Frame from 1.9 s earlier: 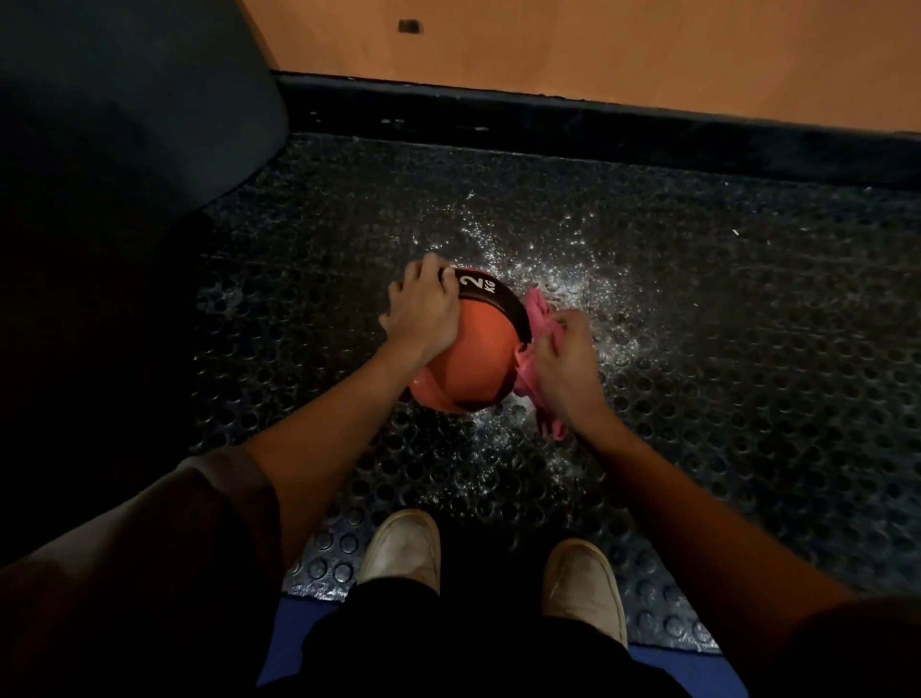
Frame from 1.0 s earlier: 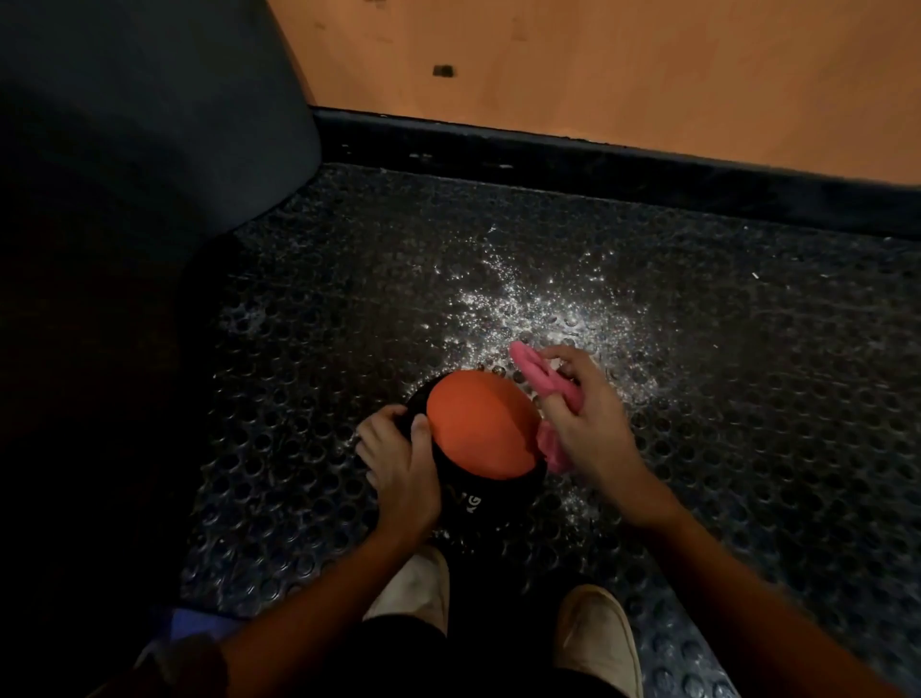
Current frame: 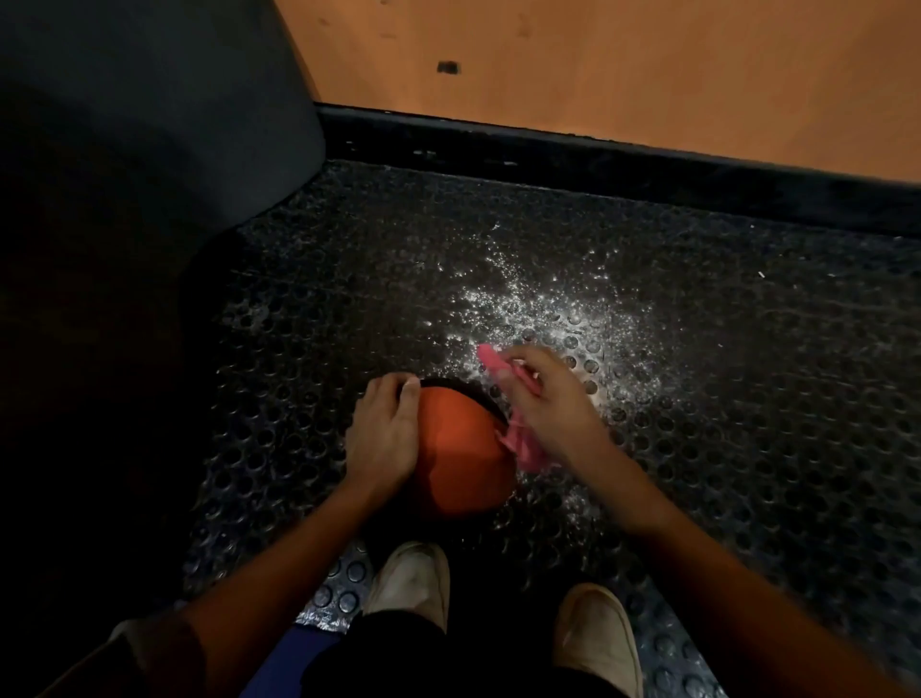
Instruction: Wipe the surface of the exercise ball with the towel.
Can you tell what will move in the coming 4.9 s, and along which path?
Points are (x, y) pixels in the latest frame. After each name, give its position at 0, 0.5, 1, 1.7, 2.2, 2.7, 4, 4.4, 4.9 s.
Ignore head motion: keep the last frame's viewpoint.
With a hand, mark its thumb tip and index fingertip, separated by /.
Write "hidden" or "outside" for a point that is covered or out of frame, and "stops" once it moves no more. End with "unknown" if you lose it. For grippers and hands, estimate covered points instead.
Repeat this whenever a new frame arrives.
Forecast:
orange and black medicine ball: (443, 449) (455, 454) (447, 442) (428, 411) (428, 402) (428, 395) (420, 411) (420, 411) (396, 420)
pink towel: (518, 409) (517, 425) (516, 430) (474, 415) (456, 383) (490, 400) (489, 415) (484, 413) (461, 431)
left hand: (412, 377)/(417, 380) (427, 388)/(427, 380) (408, 371)/(415, 372) (410, 337)/(414, 343) (401, 326)/(402, 333) (381, 324)/(387, 334) (394, 337)/(397, 339) (405, 335)/(408, 336) (406, 348)/(411, 342)
right hand: (496, 364)/(495, 361) (480, 368)/(482, 392) (505, 387)/(498, 387) (467, 408)/(472, 403) (445, 364)/(438, 342) (486, 371)/(482, 360) (487, 385)/(484, 384) (478, 373)/(480, 376) (456, 392)/(456, 398)

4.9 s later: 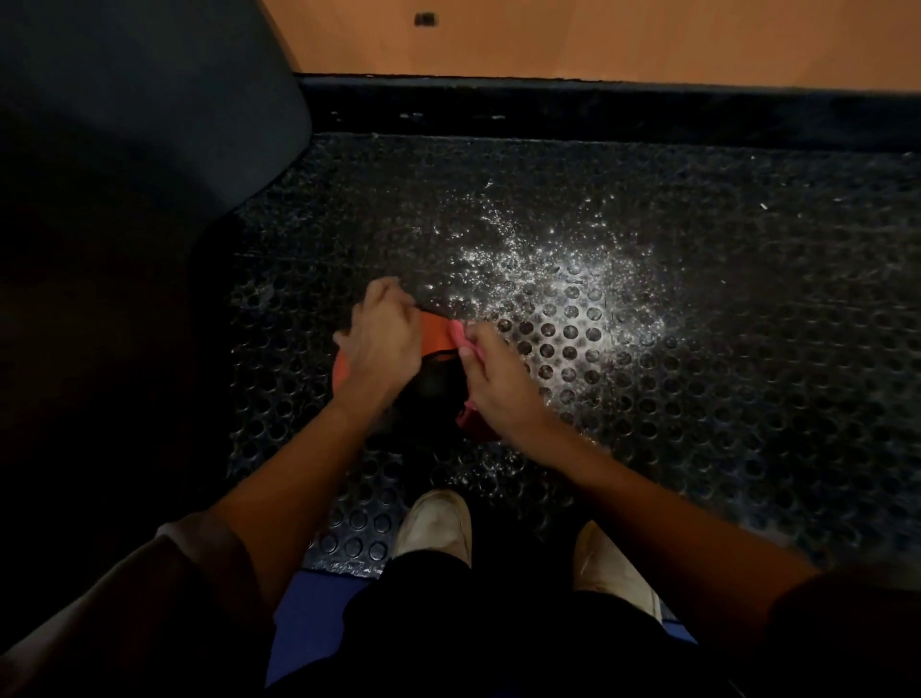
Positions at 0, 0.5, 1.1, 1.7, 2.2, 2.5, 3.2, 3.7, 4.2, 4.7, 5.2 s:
orange and black medicine ball: (404, 376) (390, 389) (405, 380) (413, 359) (426, 340) (433, 347) (424, 349) (419, 362) (418, 360) (417, 364) (385, 381)
pink towel: (468, 379) (449, 381) (485, 407) (423, 400) (471, 328) (456, 347) (481, 350) (486, 350) (460, 355) (485, 373) (469, 371)
left hand: (408, 304)/(412, 300) (399, 318)/(399, 319) (415, 302)/(413, 304) (401, 292)/(415, 283) (416, 275)/(417, 264) (417, 284)/(422, 270) (400, 289)/(403, 287) (393, 302)/(386, 311) (397, 300)/(390, 310) (381, 308)/(380, 312) (335, 314)/(338, 333)
right hand: (459, 342)/(460, 348) (440, 346)/(437, 337) (479, 368)/(479, 371) (398, 393)/(393, 380) (457, 281)/(461, 282) (440, 322)/(447, 326) (479, 304)/(478, 305) (471, 306)/(468, 306) (449, 326)/(445, 324) (473, 330)/(477, 333) (451, 320)/(459, 328)

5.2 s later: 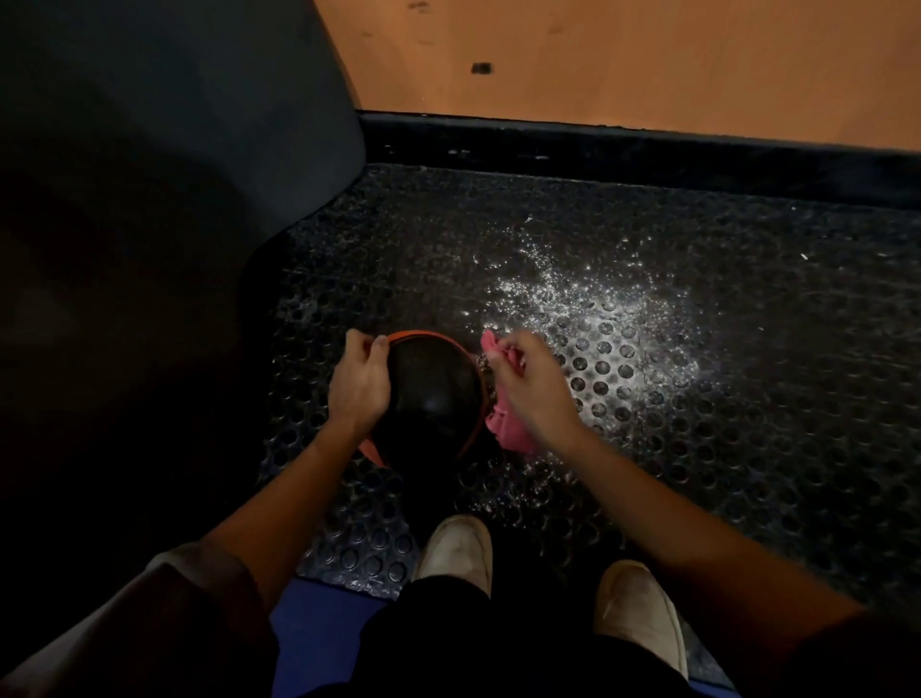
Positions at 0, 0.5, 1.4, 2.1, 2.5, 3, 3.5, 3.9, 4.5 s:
pink towel: (504, 399) (488, 380) (499, 374) (491, 377) (474, 379) (481, 383) (494, 388) (488, 378) (505, 402)
left hand: (379, 334)/(379, 351) (418, 327)/(418, 333) (408, 330)/(412, 336) (400, 330)/(405, 336) (407, 329)/(412, 337) (406, 330)/(410, 337) (402, 332)/(407, 341) (412, 330)/(416, 328) (403, 325)/(411, 326)
right hand: (490, 348)/(496, 356) (474, 336)/(474, 336) (481, 322)/(483, 328) (476, 344)/(473, 333) (463, 352)/(457, 340) (460, 360)/(455, 350) (485, 363)/(481, 362) (469, 349)/(465, 347) (492, 373)/(487, 368)

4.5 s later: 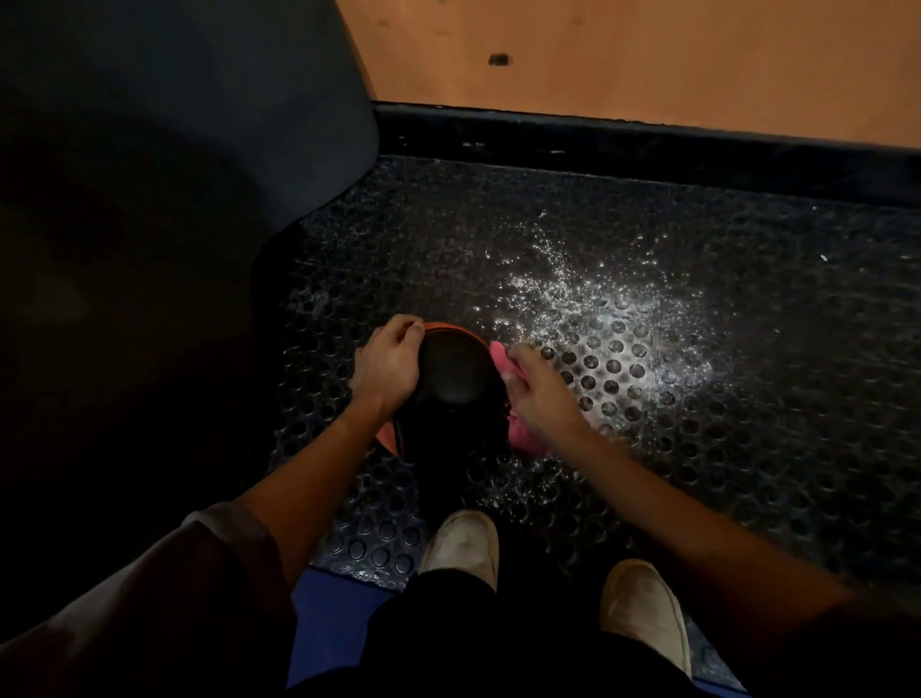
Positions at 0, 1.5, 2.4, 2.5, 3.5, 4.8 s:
orange and black medicine ball: (439, 394) (441, 390) (428, 385) (424, 388) (431, 392) (419, 387)
pink towel: (517, 400) (479, 387) (479, 398) (474, 400) (489, 377) (462, 365)
left hand: (417, 321)/(423, 321) (426, 322)/(426, 322) (388, 322)/(408, 329) (378, 325)/(400, 328) (404, 324)/(417, 320) (399, 325)/(409, 313)
right hand: (505, 370)/(499, 365) (467, 369)/(461, 359) (481, 403)/(473, 390) (470, 404)/(465, 392) (482, 357)/(478, 353) (456, 353)/(456, 350)

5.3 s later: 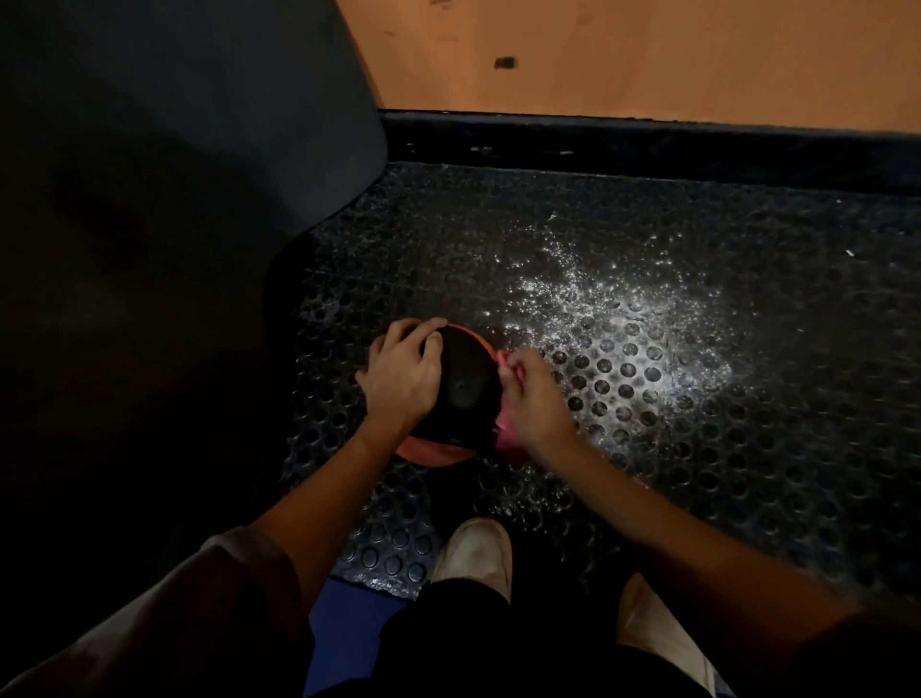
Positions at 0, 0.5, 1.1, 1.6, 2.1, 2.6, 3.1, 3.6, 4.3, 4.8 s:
orange and black medicine ball: (439, 394) (437, 394) (426, 401) (410, 408) (379, 428) (376, 435) (380, 427) (378, 412) (388, 440) (396, 445)
pink towel: (508, 410) (473, 383) (477, 377) (505, 439) (427, 439) (401, 432) (441, 432) (424, 402) (458, 396) (438, 411)
left hand: (431, 331)/(443, 319) (425, 329)/(432, 317) (418, 332)/(404, 329) (370, 347)/(382, 346) (357, 362)/(364, 360) (352, 376)/(360, 369) (373, 364)/(377, 358) (348, 342)/(356, 343) (358, 375)/(360, 367) (380, 386)/(381, 379)
right hand: (503, 368)/(503, 372) (469, 372)/(469, 371) (460, 346)/(465, 342) (489, 393)/(492, 402) (418, 423)/(417, 424) (400, 433)/(397, 430) (436, 402)/(432, 399) (419, 397)/(418, 382) (440, 361)/(439, 347) (414, 389)/(408, 384)

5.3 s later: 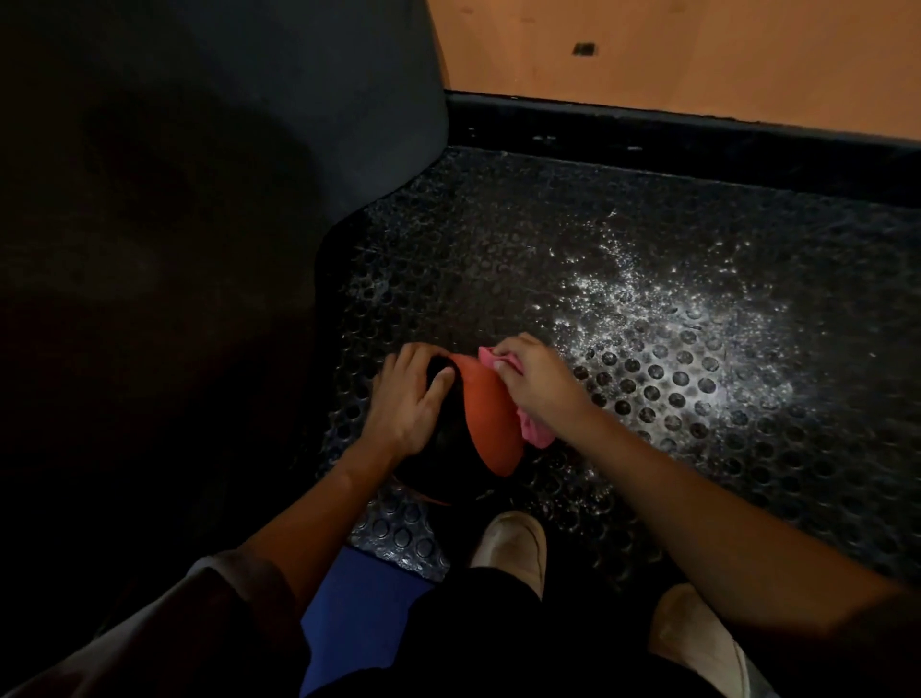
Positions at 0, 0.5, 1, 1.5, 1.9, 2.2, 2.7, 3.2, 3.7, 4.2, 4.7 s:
orange and black medicine ball: (450, 427) (453, 423) (465, 434) (462, 433) (450, 437) (442, 445) (439, 449) (434, 455) (428, 446) (432, 394) (431, 389)
pink towel: (520, 396) (493, 380) (517, 389) (535, 396) (522, 397) (492, 385) (468, 400) (514, 417) (528, 461) (508, 403) (495, 413)
left hand: (449, 365)/(448, 360) (457, 353)/(435, 349) (460, 369)/(441, 363) (467, 370)/(458, 358) (442, 367)/(448, 366) (439, 385)/(431, 377) (432, 385)/(434, 378) (430, 399)/(424, 383) (414, 385)/(415, 378) (434, 337)/(437, 331) (428, 331)/(432, 326)
right hand: (494, 358)/(488, 352) (468, 354)/(467, 348) (485, 362)/(483, 358) (508, 372)/(501, 368) (493, 371)/(489, 356) (480, 377)/(473, 372) (453, 398)/(445, 392) (490, 388)/(483, 386) (503, 417)/(500, 414) (489, 376)/(487, 372) (484, 387)/(484, 387)

